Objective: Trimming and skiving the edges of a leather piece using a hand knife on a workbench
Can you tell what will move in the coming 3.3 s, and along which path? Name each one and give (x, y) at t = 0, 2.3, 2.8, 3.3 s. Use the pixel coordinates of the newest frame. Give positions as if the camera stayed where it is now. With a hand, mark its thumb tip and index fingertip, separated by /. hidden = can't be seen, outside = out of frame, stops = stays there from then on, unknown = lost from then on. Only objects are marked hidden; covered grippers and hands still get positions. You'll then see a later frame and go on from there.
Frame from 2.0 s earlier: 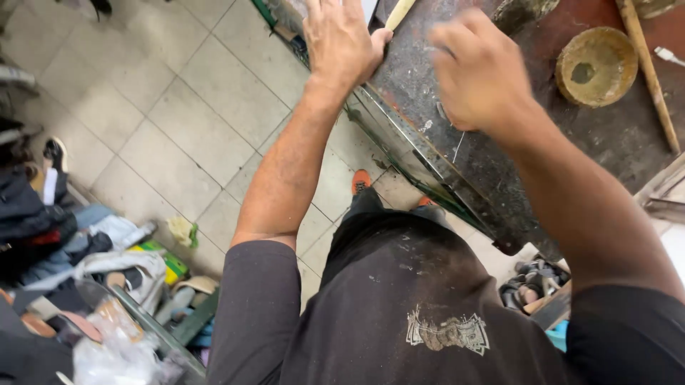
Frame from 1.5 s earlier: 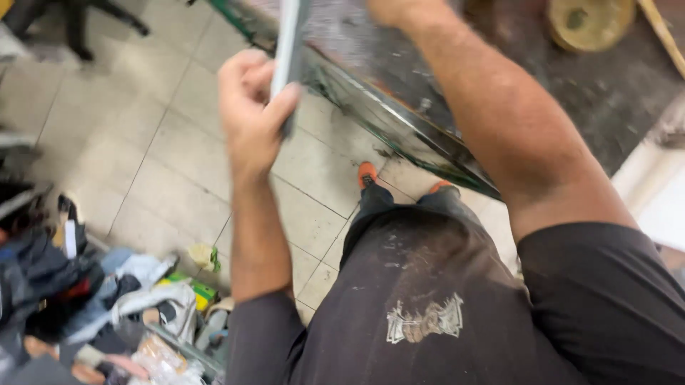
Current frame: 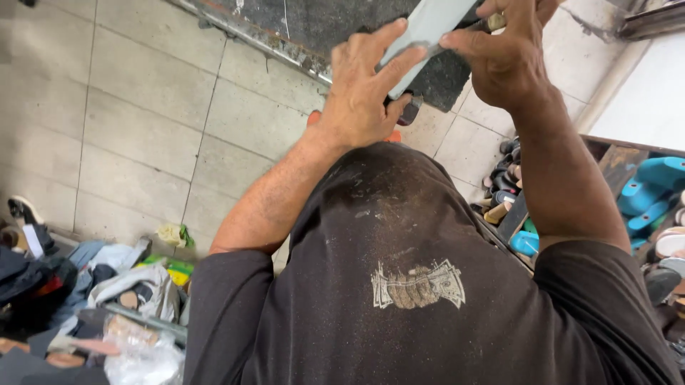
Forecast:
long gray sharpening stone: (428, 34) (443, 39) (446, 39) (450, 26)
wooden-handled knife: (487, 25) hidden hidden (517, 23)
left hand: (410, 95)/(418, 52) (426, 106)/(408, 44) stops

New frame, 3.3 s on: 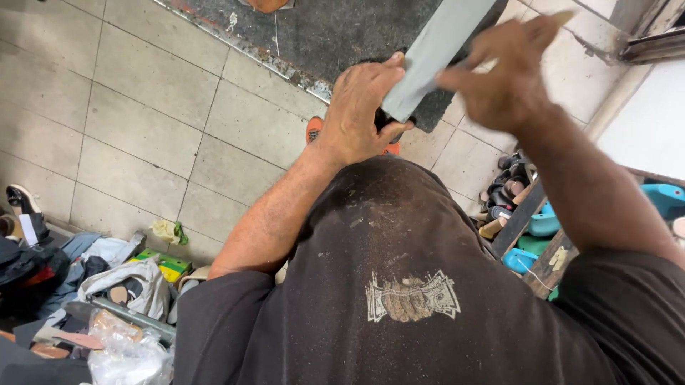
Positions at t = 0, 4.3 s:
long gray sharpening stone: (433, 53) (438, 67)

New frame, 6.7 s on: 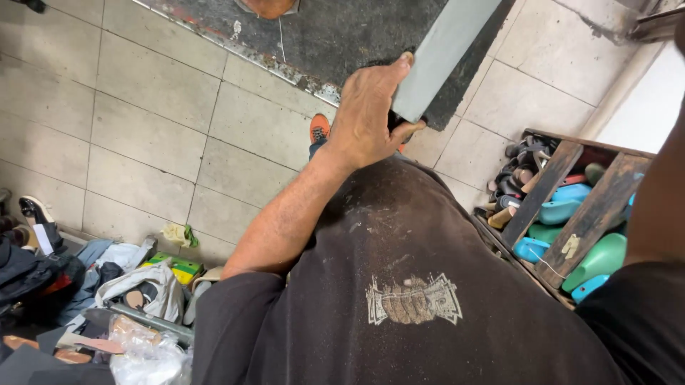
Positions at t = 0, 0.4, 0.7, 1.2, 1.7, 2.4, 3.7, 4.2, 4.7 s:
long gray sharpening stone: (442, 56) (430, 73) (426, 75) (428, 69) (432, 69) (434, 72) (437, 60) (426, 78) (439, 67)
wooden-handled knife: hidden (452, 125) (444, 116) hidden hidden hidden (414, 117) (489, 126) (566, 136)
left hand: (427, 120)/(403, 67) (425, 126)/(399, 72) (425, 128)/(401, 78) (423, 130)/(397, 81) (418, 131)/(396, 80) (421, 128)/(398, 79) (419, 129)/(396, 80) (417, 131)/(396, 81) (421, 131)/(401, 74)

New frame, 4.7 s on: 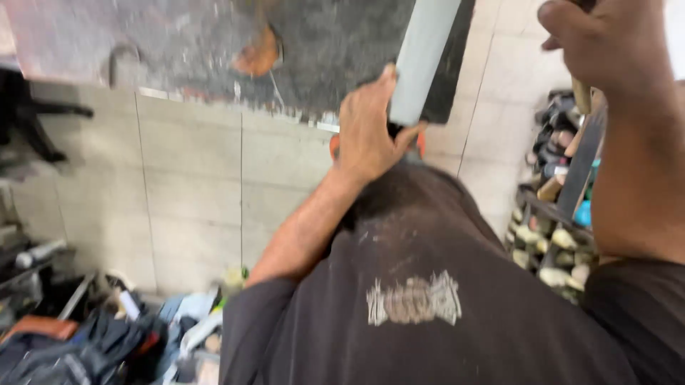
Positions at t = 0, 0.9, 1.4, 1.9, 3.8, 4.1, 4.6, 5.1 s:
long gray sharpening stone: (424, 59) (443, 60) (443, 60) (440, 37) hidden hidden hidden hidden
wooden-handled knife: (579, 86) (511, 143) (515, 152) (529, 84) (556, 100) (503, 149) (498, 91) (474, 68)
brown leather piece: (258, 53) (258, 53) (258, 53) (258, 53) (258, 53) (257, 56) (335, 80) (348, 89)
left hand: (426, 122)/(392, 76) (481, 148)/(471, 120) (464, 145)/(452, 123) (440, 99)/(408, 54) (208, 84)/(178, 55) (294, 76)/(238, 36) (371, 90)/(330, 75) (371, 96)/(340, 77)
right hand: (539, 28)/(541, 57) (495, 161)/(481, 136) (505, 173)/(484, 142) (523, 89)/(527, 94) (573, 130)/(557, 116) (486, 131)/(464, 120) (454, 84)/(440, 81) (422, 68)/(423, 72)

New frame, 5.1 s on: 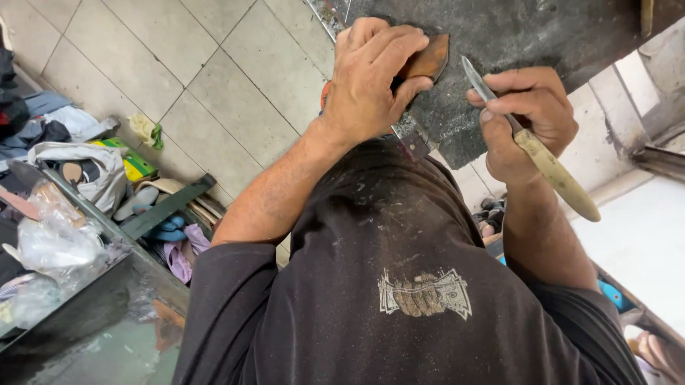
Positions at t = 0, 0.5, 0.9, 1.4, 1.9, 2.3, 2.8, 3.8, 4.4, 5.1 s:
wooden-handled knife: (527, 141) (522, 147) (575, 169) (522, 163) (515, 151) (470, 118) (452, 105) (459, 124) (444, 104) (443, 105)
brown leather piece: (424, 60) (414, 61) (373, 50) (381, 42) (404, 41) (400, 29) (399, 25) (406, 23) (406, 25) (401, 28)
left hand: (434, 85)/(422, 40) (415, 83)/(414, 35) (387, 54)/(376, 41) (382, 47)/(377, 33) (409, 72)/(398, 26) (407, 60)/(395, 38) (403, 51)/(394, 38) (404, 52)/(396, 39) (404, 52)/(393, 41) (401, 64)/(390, 26)
right hand: (491, 102)/(489, 105) (490, 124)/(492, 117) (525, 137)/(548, 137) (513, 141)/(495, 106) (476, 107)/(473, 102) (434, 68)/(424, 65) (423, 55)/(420, 49) (439, 84)/(435, 78) (424, 61)/(421, 62) (423, 66)/(421, 66)

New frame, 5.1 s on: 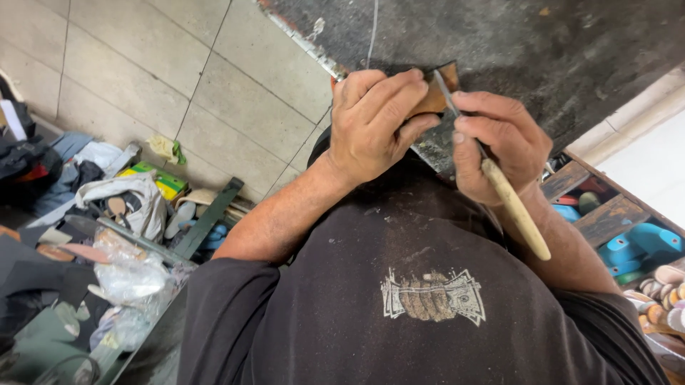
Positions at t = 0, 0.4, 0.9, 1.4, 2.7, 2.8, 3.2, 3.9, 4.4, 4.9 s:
wooden-handled knife: (491, 169) (491, 171) (488, 167) (506, 167) (481, 166) (480, 164) (513, 154) (475, 165) (476, 167) (486, 168)
brown leather piece: (433, 92) (420, 100) (434, 90) (436, 88) stops
left hand: (437, 123)/(419, 86) (405, 132)/(355, 99) (437, 117)/(422, 101) (440, 113)/(420, 100) (437, 111)/(418, 105) (437, 109)/(419, 103) (439, 111)/(424, 100) stops
right hand: (463, 128)/(461, 127) (462, 127)/(462, 127) (460, 126)/(459, 123) (478, 126)/(477, 124) (463, 117)/(461, 121) (462, 118)/(460, 121) (473, 112)/(470, 112) (455, 116)/(456, 120) (455, 125)/(458, 123) (468, 121)/(470, 121)

